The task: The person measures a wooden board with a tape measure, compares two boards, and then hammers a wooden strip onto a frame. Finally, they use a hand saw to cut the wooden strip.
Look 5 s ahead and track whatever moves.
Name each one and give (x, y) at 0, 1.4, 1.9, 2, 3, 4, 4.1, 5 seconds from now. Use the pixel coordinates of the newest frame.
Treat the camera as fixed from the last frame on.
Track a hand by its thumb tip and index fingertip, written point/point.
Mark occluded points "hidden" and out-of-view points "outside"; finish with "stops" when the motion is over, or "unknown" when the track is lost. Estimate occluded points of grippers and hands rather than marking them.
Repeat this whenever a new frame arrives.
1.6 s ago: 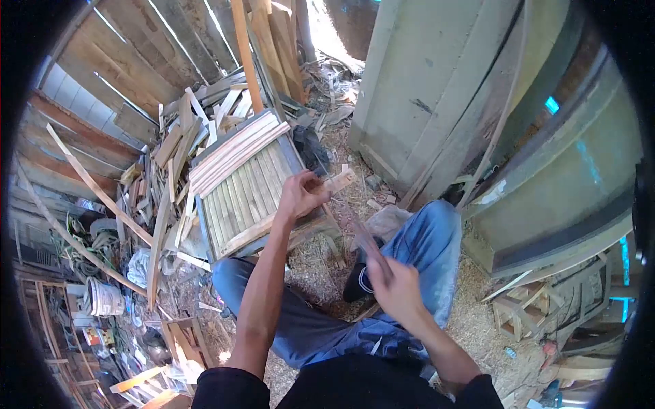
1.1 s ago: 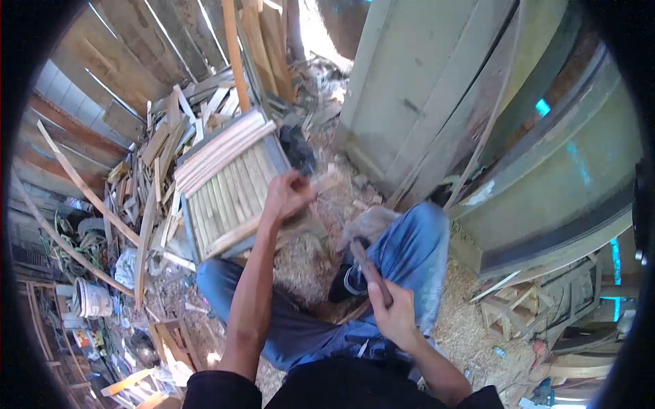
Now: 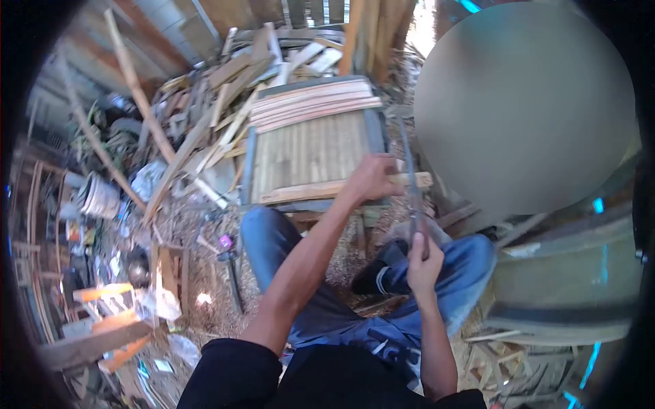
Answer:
hand saw with wooden handle: (416, 199) (417, 231) (415, 227) (412, 229) (410, 201) (409, 200) (414, 230) (428, 201)
left hand: (400, 187)/(391, 172) (388, 193)/(386, 177) (390, 193)/(387, 177) (390, 194)/(386, 178) (394, 196)/(384, 182) stops
right hand: (417, 235)/(411, 240) (436, 272)/(429, 294) (419, 274)/(415, 287) (416, 271)/(412, 285) (413, 241)/(407, 251) (413, 247)/(407, 260) (418, 275)/(412, 285) (439, 244)/(428, 265)

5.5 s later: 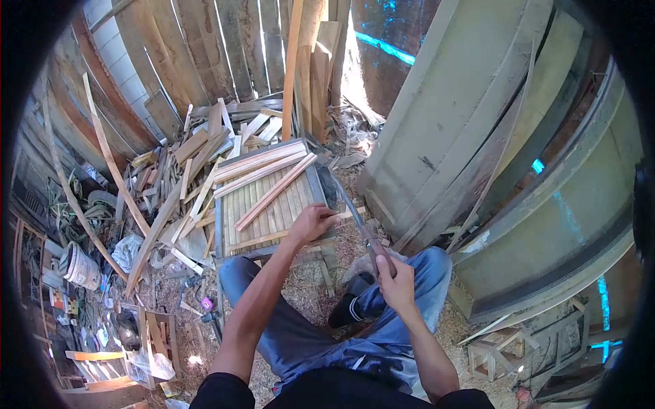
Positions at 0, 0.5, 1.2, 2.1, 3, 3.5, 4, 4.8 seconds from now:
hand saw with wooden handle: (362, 229) (366, 229) (368, 230) (365, 227) (359, 231) (348, 219) (365, 251) (362, 246)
left hand: (339, 222)/(335, 216) (338, 225)/(335, 211) (342, 220)/(338, 210) (344, 230)/(337, 216) (346, 234)/(338, 221) (333, 220)/(327, 209) (339, 221)/(334, 210) (339, 224)/(333, 214)
right hand: (379, 258)/(380, 269) (383, 261)/(381, 268) (384, 264)/(384, 274) (377, 259)/(375, 269) (364, 256)/(363, 268) (358, 248)/(358, 258) (375, 281)/(376, 292) (374, 274)/(371, 283)

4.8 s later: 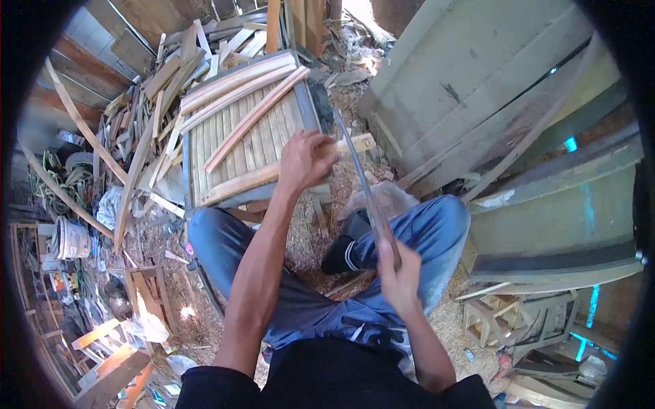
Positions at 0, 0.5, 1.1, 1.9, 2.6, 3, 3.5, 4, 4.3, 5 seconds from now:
hand saw with wooden handle: (369, 197) (356, 162) (371, 204) (370, 204) (369, 196) (367, 193) (361, 173) (373, 196) (356, 162) (354, 159)
right hand: (384, 241)/(378, 247) (371, 208)/(370, 217) (391, 259)/(384, 273) (383, 242)/(378, 249) (385, 244)/(381, 246) (380, 241)/(377, 249) (374, 221)/(371, 226) (396, 246)/(393, 260) (370, 210)/(370, 220) (370, 197)/(368, 214)

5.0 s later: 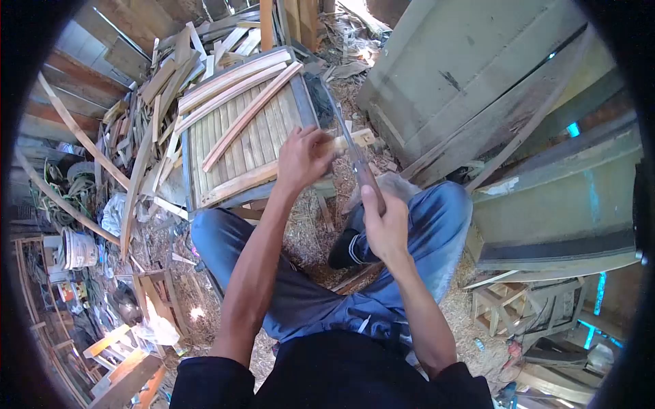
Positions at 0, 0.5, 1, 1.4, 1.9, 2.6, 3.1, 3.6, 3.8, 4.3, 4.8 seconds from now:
hand saw with wooden handle: (354, 151) (380, 207) (368, 166) (348, 139) (335, 149) (342, 158) (334, 150) (344, 164) (358, 205) (337, 146) (360, 205)
pale wooden strip with a knot at one end: (279, 169) (284, 166) (291, 170) (275, 160) (265, 165) (267, 170) stops
left hand: (338, 153)/(327, 141) (337, 151)/(328, 140) (351, 164)/(339, 149) (332, 141)/(324, 129) (321, 151)/(314, 138) (324, 166)/(314, 140) (336, 180)/(314, 143) (323, 155)/(314, 145) stops
right hand: (372, 190)/(371, 207) (397, 254)/(392, 260) (375, 204)/(371, 213) (364, 173)/(363, 180) (346, 188)/(348, 202) (356, 204)/(358, 223) (346, 183)/(348, 197) (359, 203)/(357, 216) (373, 248)/(376, 259) (353, 185)/(349, 188) (376, 263)/(375, 268)

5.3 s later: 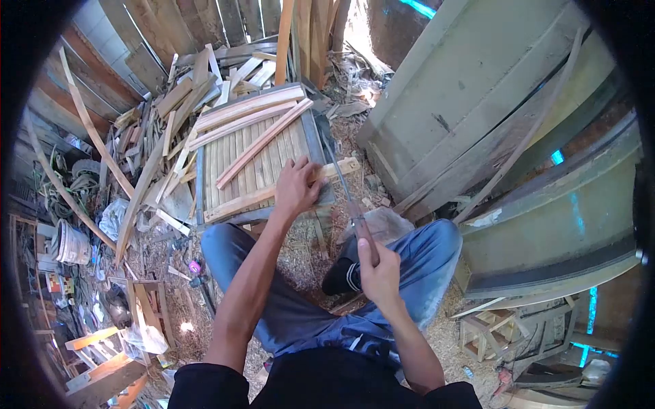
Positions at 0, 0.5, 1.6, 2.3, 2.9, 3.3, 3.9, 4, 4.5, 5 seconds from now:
hand saw with wooden handle: (350, 202) (351, 196) (345, 158) (344, 125) (323, 137) (345, 135) (339, 135) (347, 140) (352, 144) (338, 137)
pale wooden strip with a knot at one end: (277, 190) (276, 191) (281, 186) (290, 178) stops
left hand: (325, 180)/(317, 168) (324, 169)/(319, 166) (318, 151)/(309, 139) (318, 154)/(304, 137) (316, 162)/(303, 144) (318, 157)/(306, 141) stops
right hand: (363, 240)/(365, 255) (361, 245)/(369, 247) (359, 156)/(374, 186) (341, 134)/(349, 153) (322, 146)/(330, 162) (351, 141)/(357, 164) (344, 145)/(351, 170) (354, 149)/(358, 179) (361, 155)/(364, 178) (342, 153)/(344, 164)

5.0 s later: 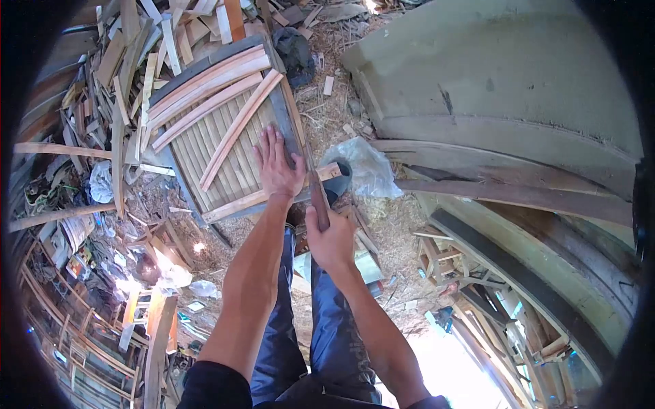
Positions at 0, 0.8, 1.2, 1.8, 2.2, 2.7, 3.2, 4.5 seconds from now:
hand saw with wooden handle: (312, 174) (307, 173) (312, 175) (329, 209) (323, 202) (310, 171) (304, 179) (322, 207)
right hand: (315, 216)/(318, 211) (310, 204)/(315, 217) (315, 208)/(321, 220) (331, 261)/(336, 244) (323, 257)/(332, 237) (316, 206)/(322, 221) (313, 207)/(324, 231) (322, 249)/(324, 263)

